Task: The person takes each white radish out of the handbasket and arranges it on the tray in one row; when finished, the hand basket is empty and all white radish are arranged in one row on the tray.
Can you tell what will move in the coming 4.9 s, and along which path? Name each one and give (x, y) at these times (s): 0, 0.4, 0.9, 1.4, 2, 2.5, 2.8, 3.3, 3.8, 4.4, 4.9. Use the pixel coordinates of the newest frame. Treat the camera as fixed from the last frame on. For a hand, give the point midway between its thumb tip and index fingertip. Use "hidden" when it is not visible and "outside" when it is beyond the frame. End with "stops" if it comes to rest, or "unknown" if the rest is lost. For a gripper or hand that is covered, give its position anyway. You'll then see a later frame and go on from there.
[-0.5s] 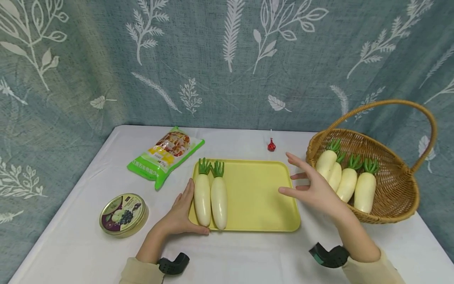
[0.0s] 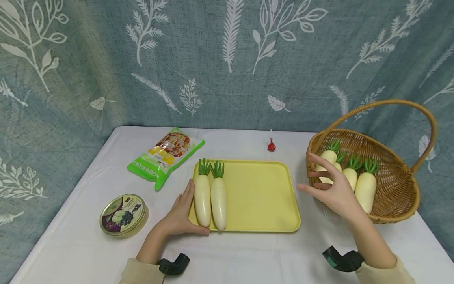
right hand: (292, 167) (309, 166) (327, 168) (343, 170) (349, 171) (352, 175) (349, 178) (348, 180) (348, 181) (349, 180) (352, 177)

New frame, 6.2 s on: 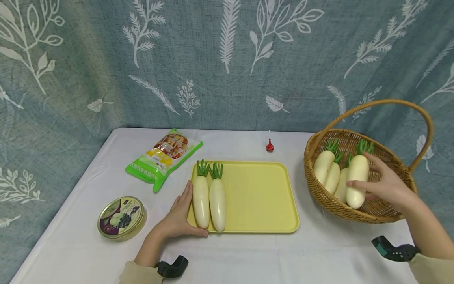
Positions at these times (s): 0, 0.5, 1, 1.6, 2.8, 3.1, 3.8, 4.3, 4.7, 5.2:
white radish with green top: (357, 181) (352, 183) (345, 186) (337, 191) (318, 203) (310, 204) (283, 203) (265, 203) (255, 203) (246, 204)
right hand: (344, 165) (339, 167) (332, 170) (323, 173) (303, 185) (294, 187) (268, 189) (251, 190) (242, 190) (233, 189)

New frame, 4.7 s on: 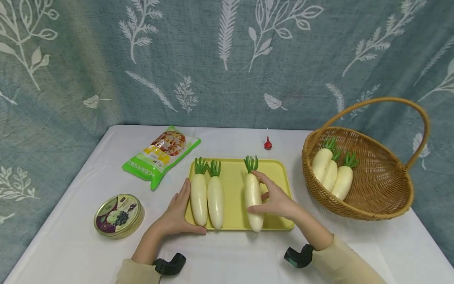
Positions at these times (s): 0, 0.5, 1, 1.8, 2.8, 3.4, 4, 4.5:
white radish with green top: (253, 201) (244, 201) (239, 202) (232, 202) stops
right hand: (240, 188) (231, 187) (226, 188) (218, 188) (218, 188) (222, 186) (233, 183) (243, 178)

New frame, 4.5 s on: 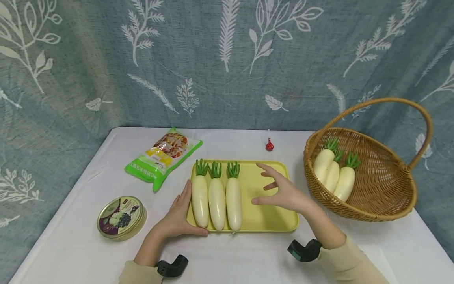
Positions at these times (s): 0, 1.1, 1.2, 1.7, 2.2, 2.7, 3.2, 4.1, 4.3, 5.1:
right hand: (244, 179) (279, 169) (282, 169) (298, 165) (311, 162) (322, 163) (329, 165) (336, 169) (335, 169) (331, 176)

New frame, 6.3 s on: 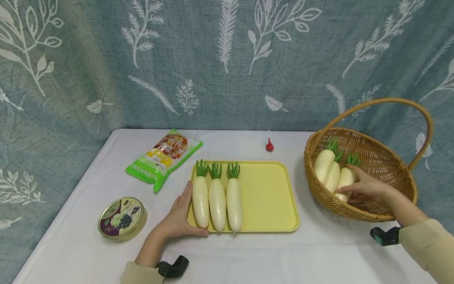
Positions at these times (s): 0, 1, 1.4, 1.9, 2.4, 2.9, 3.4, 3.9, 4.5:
white radish with green top: (345, 185) (350, 184) (351, 183) (354, 179) (359, 172) (356, 175) (353, 183) (346, 191) (329, 202)
right hand: (330, 176) (336, 173) (338, 172) (342, 167) (347, 160) (344, 160) (339, 167) (333, 176) (315, 185)

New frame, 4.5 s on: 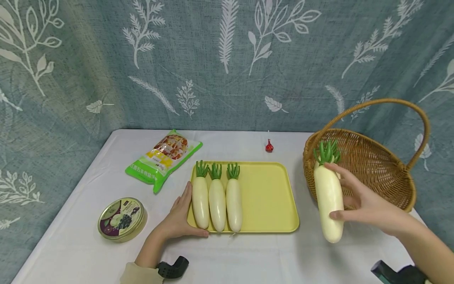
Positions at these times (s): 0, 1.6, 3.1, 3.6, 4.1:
white radish with green top: (329, 201) (275, 204) (254, 204) (250, 204) (249, 204)
right hand: (315, 185) (262, 191) (241, 192) (237, 192) (236, 193)

